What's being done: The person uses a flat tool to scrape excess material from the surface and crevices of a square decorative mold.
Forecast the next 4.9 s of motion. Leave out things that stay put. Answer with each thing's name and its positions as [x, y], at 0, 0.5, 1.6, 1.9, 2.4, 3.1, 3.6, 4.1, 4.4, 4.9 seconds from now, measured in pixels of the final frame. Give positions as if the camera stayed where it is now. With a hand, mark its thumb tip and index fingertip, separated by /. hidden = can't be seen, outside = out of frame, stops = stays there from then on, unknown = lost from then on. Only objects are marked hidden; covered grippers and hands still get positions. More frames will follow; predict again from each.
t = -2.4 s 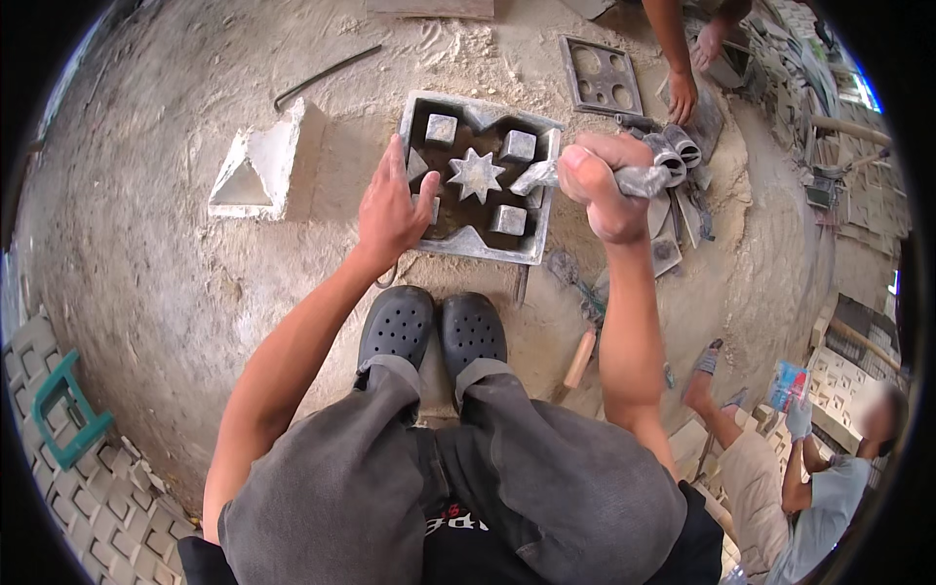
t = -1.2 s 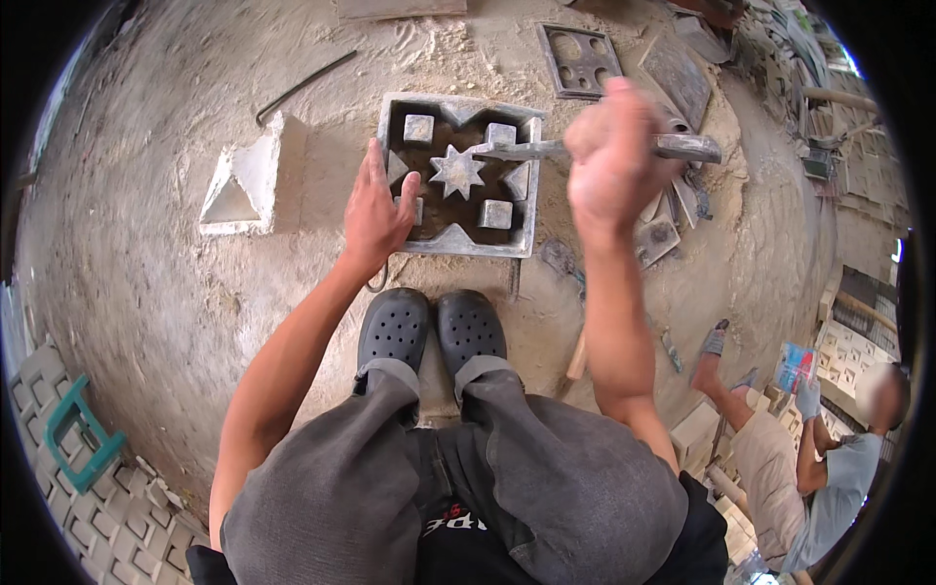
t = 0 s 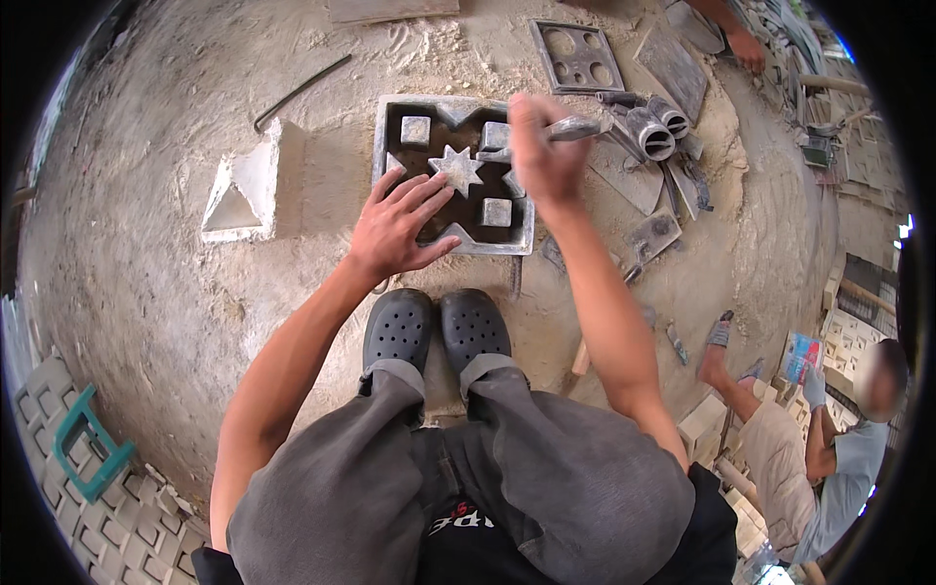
flat metal tamping tool: [541, 137] [555, 134] [544, 160] [527, 174] [566, 193] [570, 188] [542, 180] [541, 193] [522, 188] [536, 185]
right hand: [515, 96]/[522, 145] [551, 82]/[538, 120] [515, 137]/[543, 164] [489, 159]/[522, 180] [642, 128]/[631, 188] [659, 132]/[628, 195] [556, 129]/[554, 180] [594, 141]/[597, 198] [507, 159]/[524, 193] [558, 133]/[575, 186]

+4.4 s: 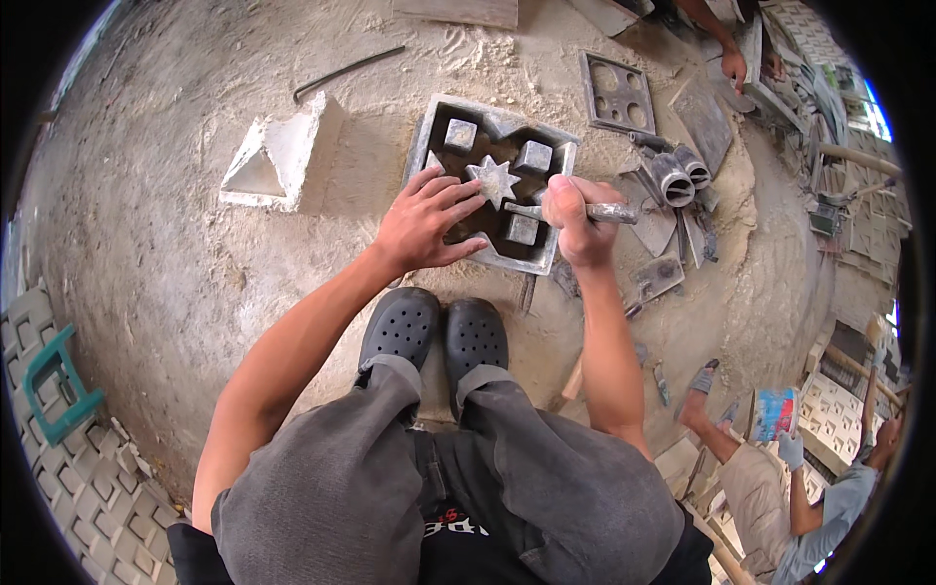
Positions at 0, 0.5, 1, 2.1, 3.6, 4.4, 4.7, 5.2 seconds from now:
flat metal tamping tool: [563, 214] [581, 214] [599, 148] [575, 128] [601, 126] [569, 128] [556, 128] [580, 124]
right hand: [555, 183]/[563, 218] [612, 171]/[615, 222] [684, 97]/[646, 151] [583, 72]/[585, 119] [639, 59]/[644, 119] [573, 78]/[572, 120] [555, 79]/[557, 121] [602, 67]/[597, 113]

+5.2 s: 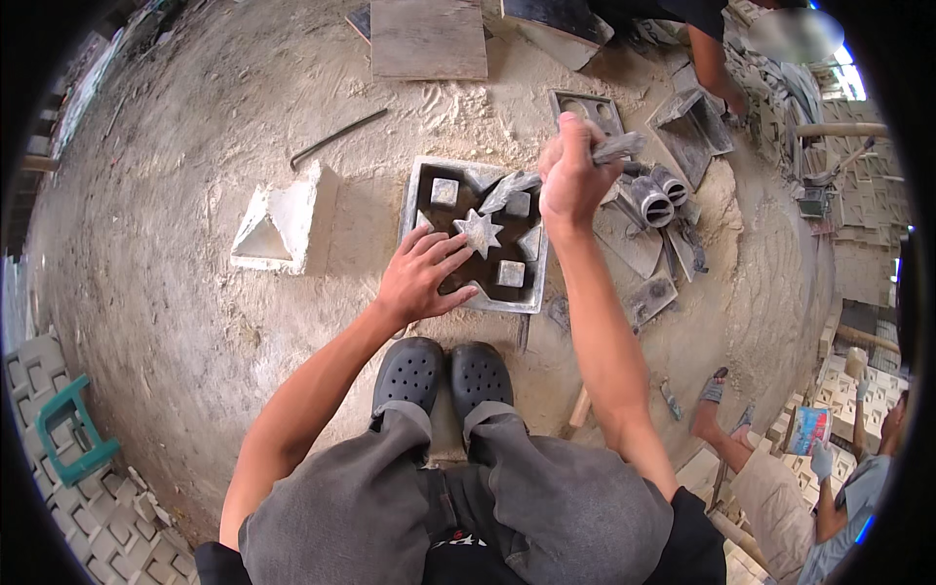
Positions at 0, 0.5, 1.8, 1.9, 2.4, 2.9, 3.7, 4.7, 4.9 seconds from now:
flat metal tamping tool: [553, 171] [581, 169] [553, 184] [545, 187] [550, 186] [519, 166] [520, 167] [502, 166] [520, 151]
left hand: [472, 289]/[472, 248] [472, 287]/[471, 250] [474, 288]/[474, 249] [477, 288]/[477, 249] [478, 288]/[476, 247] [484, 284]/[469, 226] stops
right hand: [566, 113]/[567, 158] [597, 103]/[599, 155] [531, 154]/[541, 192] [530, 159]/[538, 193] [572, 140]/[575, 186] [531, 124]/[541, 160] [510, 122]/[529, 164] [475, 144]/[492, 174] [500, 111]/[520, 152]

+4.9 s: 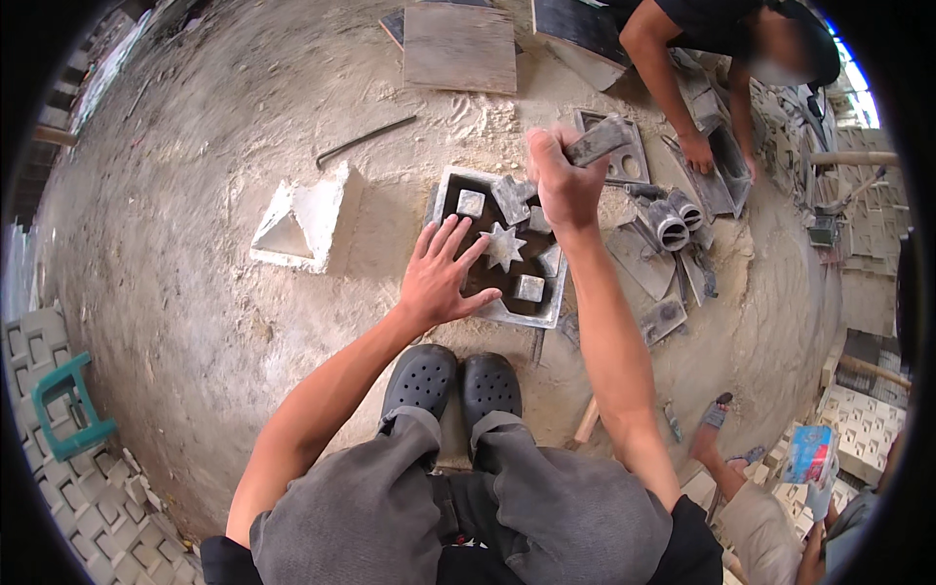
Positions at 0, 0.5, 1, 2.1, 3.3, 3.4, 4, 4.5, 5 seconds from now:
flat metal tamping tool: [548, 170] [544, 178] [561, 176] [527, 167] [573, 203] [566, 204] [546, 202] [533, 186] [557, 186]
left hand: [497, 293]/[486, 234] [498, 294]/[487, 237] [501, 292]/[491, 235] [497, 292]/[485, 236] [498, 298]/[478, 230] [499, 296]/[475, 227] [503, 263]/[460, 195] [501, 263]/[459, 194] [504, 324]/[459, 259]
right hand: [531, 129]/[548, 171] [513, 148]/[536, 186] [514, 154]/[535, 187] [494, 159]/[508, 187] [541, 166]/[541, 198] [535, 168]/[535, 200] [522, 172]/[523, 201] [498, 169]/[508, 200] [521, 163]/[528, 194]

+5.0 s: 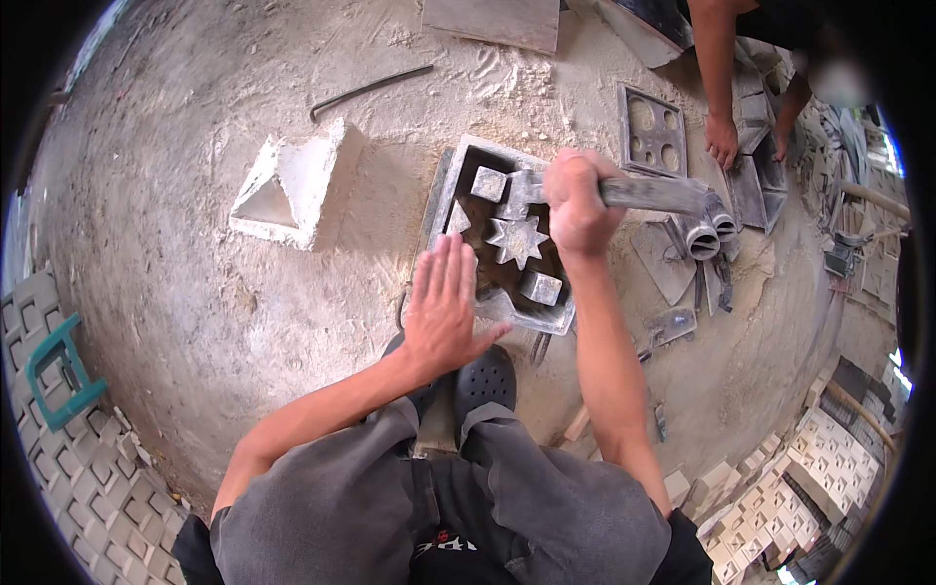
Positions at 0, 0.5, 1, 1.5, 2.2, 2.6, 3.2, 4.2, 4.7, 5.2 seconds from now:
flat metal tamping tool: [603, 192] [610, 196] [654, 218] [574, 185] [631, 229] [597, 185] [584, 165] [539, 153] [514, 158] [535, 150]
left hand: [510, 325]/[468, 246] [503, 316]/[466, 239] [532, 310]/[532, 235] [514, 270]/[469, 188] [510, 270]/[478, 192] [512, 273]/[472, 189] [506, 262]/[439, 181] [500, 256]/[436, 183] [490, 242]/[433, 182] [468, 232]/[437, 193]
right hand: [563, 154]/[565, 194] [567, 152]/[572, 196] [672, 176]/[660, 221] [540, 162]/[529, 182] [623, 212]/[609, 227] [565, 157]/[569, 190] [566, 136]/[569, 179] [521, 98]/[539, 162] [479, 108]/[508, 156] [502, 96]/[531, 158]

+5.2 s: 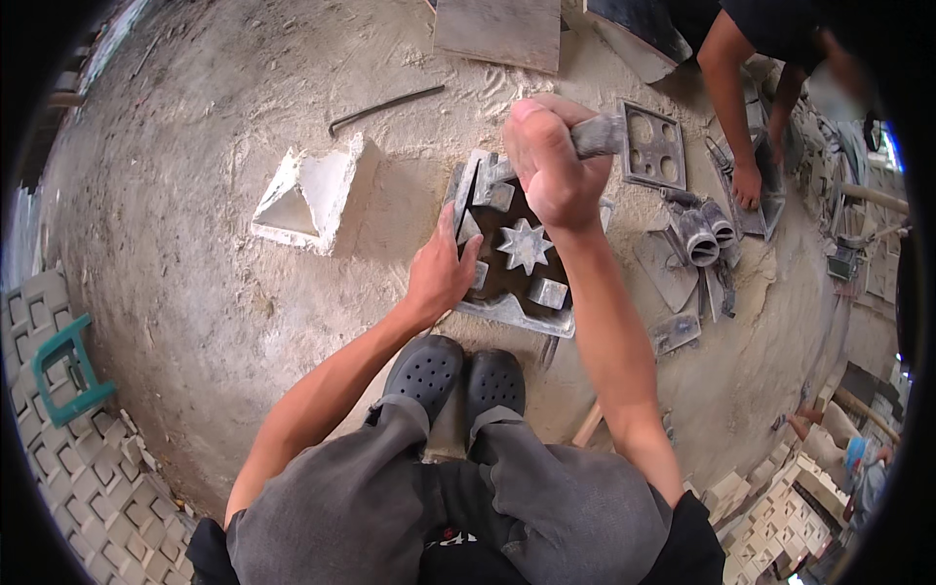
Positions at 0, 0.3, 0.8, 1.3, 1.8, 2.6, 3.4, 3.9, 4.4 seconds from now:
flat metal tamping tool: [538, 158] [524, 157] [537, 158] [534, 219] [558, 195] [544, 226] [527, 223] [540, 211] [584, 215]
left hand: [479, 242]/[450, 205] [476, 239]/[447, 207] [470, 241]/[450, 206] [461, 237]/[449, 205] [440, 239]/[442, 208] [443, 239]/[445, 212] [452, 241]/[450, 213] stops
right hand: [509, 112]/[535, 166] [493, 117]/[521, 166] [508, 121]/[514, 175] [503, 200]/[500, 224] [523, 170]/[533, 218] [493, 198]/[514, 224] [491, 210]/[512, 229] [534, 203]/[557, 228] [614, 234]/[604, 238]

